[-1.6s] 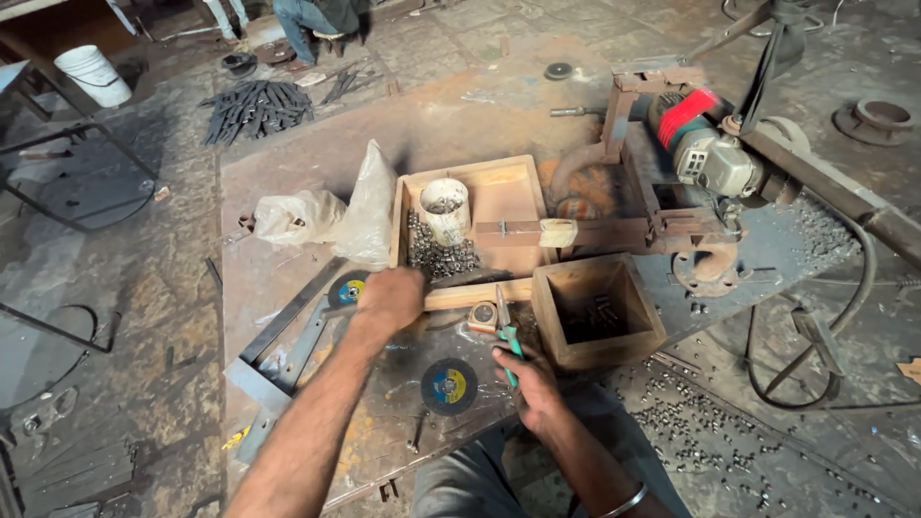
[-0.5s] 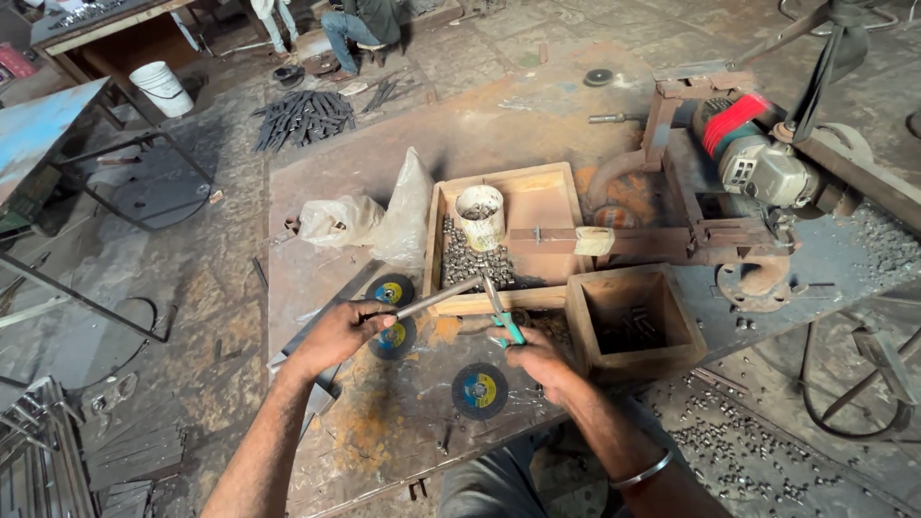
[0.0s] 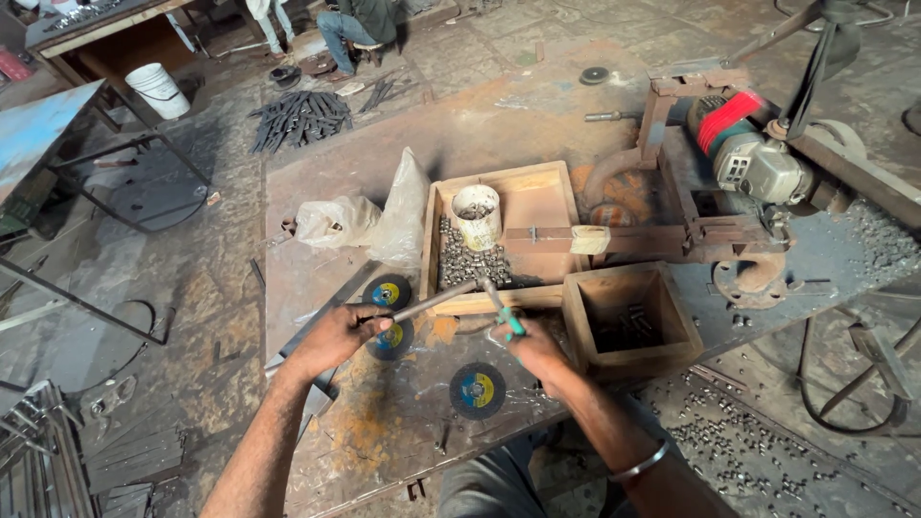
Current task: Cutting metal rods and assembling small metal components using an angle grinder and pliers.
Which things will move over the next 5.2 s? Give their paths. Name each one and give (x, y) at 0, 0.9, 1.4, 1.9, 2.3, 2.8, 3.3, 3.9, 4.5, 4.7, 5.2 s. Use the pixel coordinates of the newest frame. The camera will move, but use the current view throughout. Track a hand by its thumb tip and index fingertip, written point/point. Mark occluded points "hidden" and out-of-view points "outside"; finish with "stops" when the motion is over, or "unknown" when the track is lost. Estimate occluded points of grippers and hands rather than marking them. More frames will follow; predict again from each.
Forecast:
long steel rod: (404, 312) (448, 323) (667, 303) (679, 346) (475, 339) (432, 371) (442, 379) (449, 399) (452, 405) (466, 411) (467, 413)
green-handled pliers: (507, 315) (501, 341) (504, 344) (507, 348) (510, 352) (519, 355) stops
small metal bushing: hidden hidden hidden hidden hidden hidden hidden hidden (570, 312) (553, 339) (557, 343)
left hand: (389, 323)/(390, 314) (437, 340)/(446, 327) (691, 282)/(686, 281) (702, 338)/(702, 327) (475, 359)/(480, 321) (427, 387)/(426, 368) (438, 393)/(437, 375) (449, 409)/(450, 392) (451, 417)/(457, 400) (462, 423)/(466, 405) (462, 426)/(467, 407)
right hand: (506, 345)/(493, 335) (511, 364)/(512, 341) (555, 366)/(557, 353) (557, 373)/(565, 356) (506, 373)/(516, 349) (592, 308)/(601, 302) (589, 325)/(582, 325) (582, 320)/(573, 313) (576, 313)/(571, 301) (567, 336)/(564, 326) (564, 351)/(559, 335)

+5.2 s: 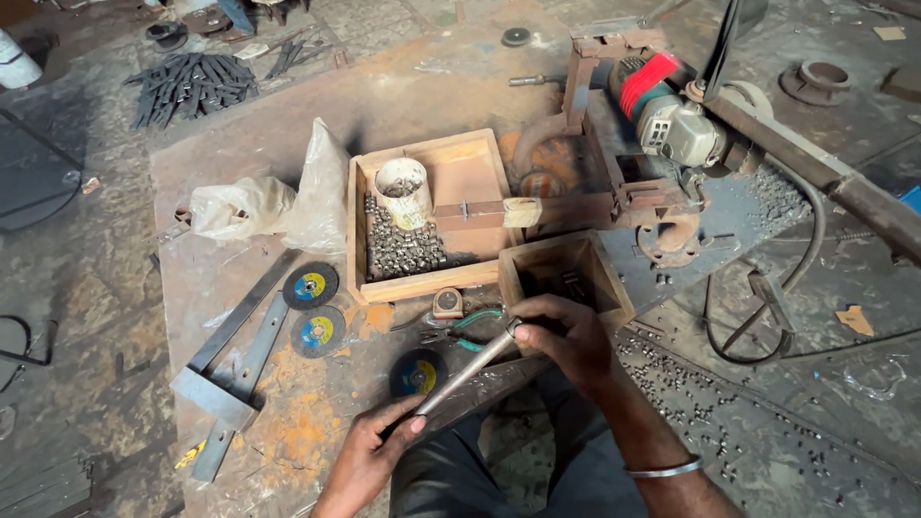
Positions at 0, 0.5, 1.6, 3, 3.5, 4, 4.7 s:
long steel rod: (426, 407) (428, 411) (578, 204) (576, 209) (576, 209) (571, 207) (565, 208)
angle grinder with lever handle: (682, 132) (682, 132) (682, 132) (678, 155) (671, 159) (664, 158) (660, 160)
left hand: (423, 423)/(425, 401) (424, 426)/(423, 401) (586, 206)/(583, 200) (589, 209)/(589, 206) (602, 209)/(588, 205) (598, 209)/(585, 196) (593, 205)/(577, 200)
right hand: (523, 335)/(516, 318) (520, 334)/(522, 345) (838, 458)/(829, 446) (839, 271)/(882, 242) (807, 291)/(854, 262) (798, 295)/(848, 257) (792, 295)/(835, 264)

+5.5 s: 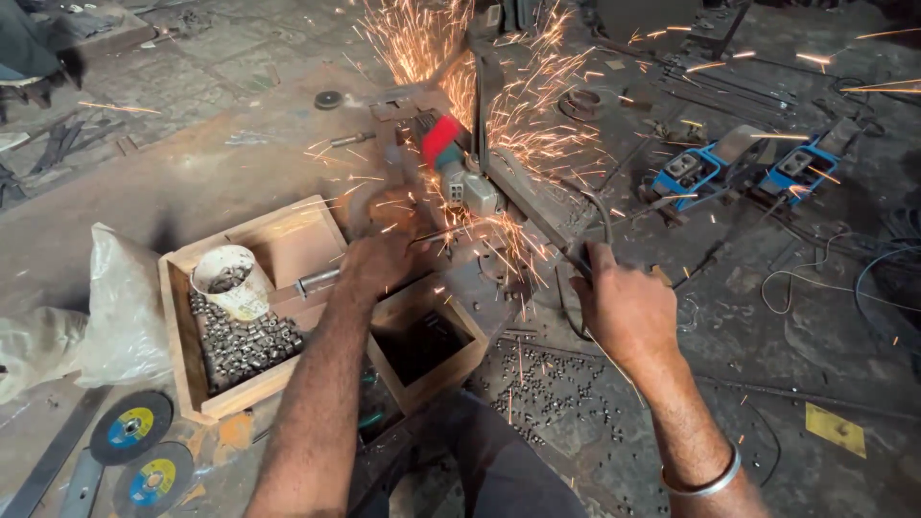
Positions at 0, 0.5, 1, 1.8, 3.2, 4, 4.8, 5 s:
long steel rod: (399, 248) (399, 249) (398, 249) (398, 249) (389, 293) outside (163, 413) (160, 416)
green-handled pliers: (368, 411) (368, 411) (368, 411) (368, 411) (368, 411) (368, 411) (349, 382) (338, 381)
angle grinder with lever handle: (472, 189) (471, 190) (471, 188) (471, 188) (472, 169) (481, 167) stops
left hand: (426, 245)/(409, 246) (426, 244)/(412, 239) (427, 245)/(412, 241) (429, 244)/(413, 240) (394, 305)/(380, 293) outside (185, 400)/(185, 403) (174, 412)/(173, 413)
right hand: (575, 282)/(594, 249) (572, 285)/(592, 251) (571, 285)/(593, 252) (571, 287)/(595, 258) (584, 175)/(619, 164) (396, 338)/(397, 319) (358, 403)/(353, 391) (347, 390)/(353, 380)

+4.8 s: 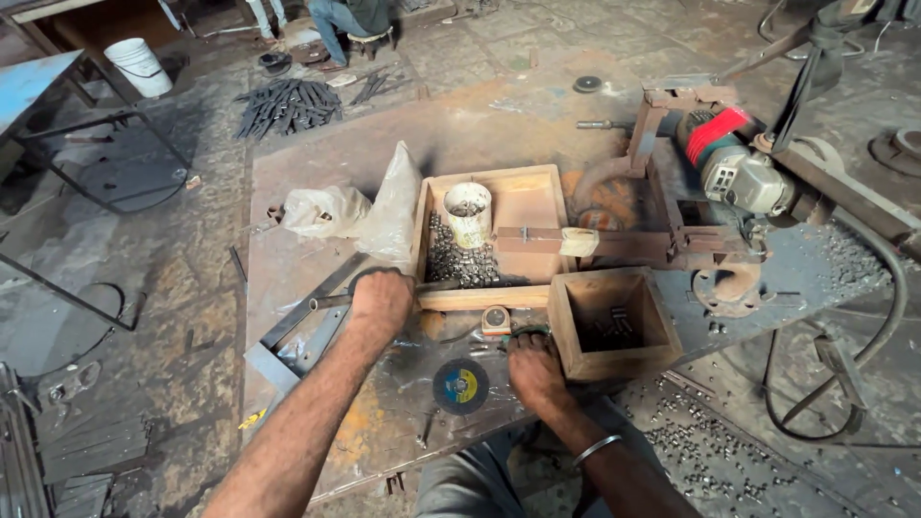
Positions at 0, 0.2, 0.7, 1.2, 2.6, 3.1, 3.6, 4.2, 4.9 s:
long steel rod: (386, 294) (383, 295) (374, 318) (377, 317) (410, 330) (582, 364) (729, 320) (602, 351) (619, 344)
green-handled pliers: (518, 338) (513, 332) (501, 353) (491, 321) (495, 350) (518, 350) (555, 351) stops
left hand: (401, 291)/(399, 294) (393, 296)/(390, 297) (369, 326)/(375, 312) (379, 323)/(382, 309) (406, 340)/(409, 327) (601, 354)/(607, 347) (741, 309)/(746, 311) (616, 345)/(617, 307) (633, 341)/(642, 305)
right hand: (516, 360)/(515, 348) (514, 344)/(521, 339) (491, 349)/(481, 344) (491, 359)/(476, 332) (508, 378)/(488, 344) (591, 441)/(594, 423) outside (629, 457)/(632, 442) (659, 417)/(659, 402)

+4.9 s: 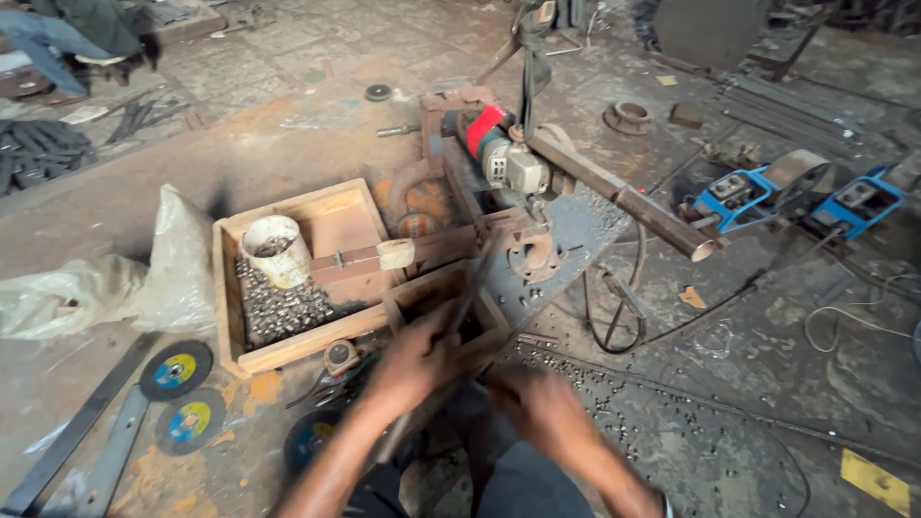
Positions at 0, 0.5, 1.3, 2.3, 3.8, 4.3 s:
long steel rod: (443, 342) (370, 342) (352, 372) (342, 408) (337, 402) (406, 288)
small metal bushing: hidden hidden (422, 296) (413, 317) hidden hidden
left hand: (453, 337)/(455, 300) (371, 357)/(370, 323) (353, 382)/(351, 360) (342, 420)/(342, 396) (336, 416)/(335, 390) (408, 296)/(400, 286)
right hand: (493, 396)/(491, 382) (425, 343)/(418, 333) (425, 303)/(415, 302) (422, 316)/(413, 305) (430, 319)/(434, 326) (588, 216)/(625, 193)

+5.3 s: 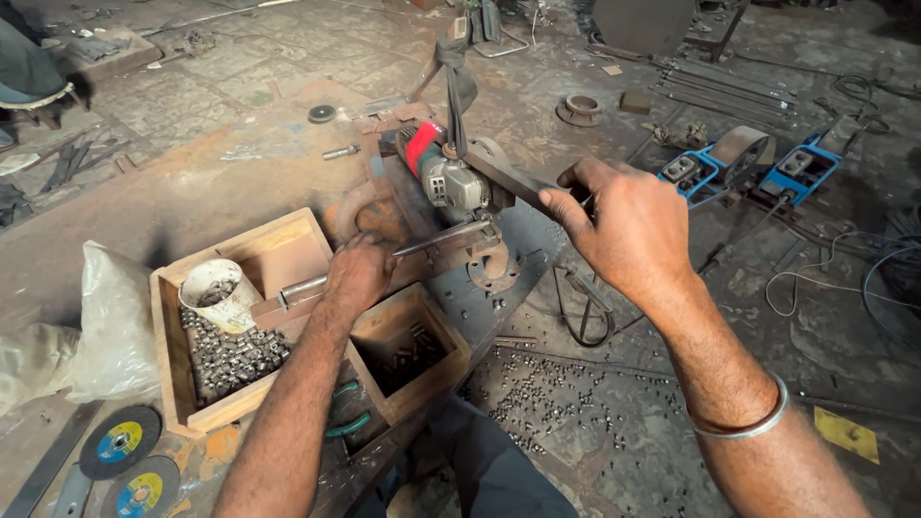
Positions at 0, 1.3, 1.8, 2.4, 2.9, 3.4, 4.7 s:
right hand: (541, 200)/(582, 194) (533, 284)/(534, 231) (546, 288)/(558, 223) (546, 291)/(552, 236) (545, 293)/(551, 237) (545, 296)/(552, 239) (547, 249)/(571, 196)

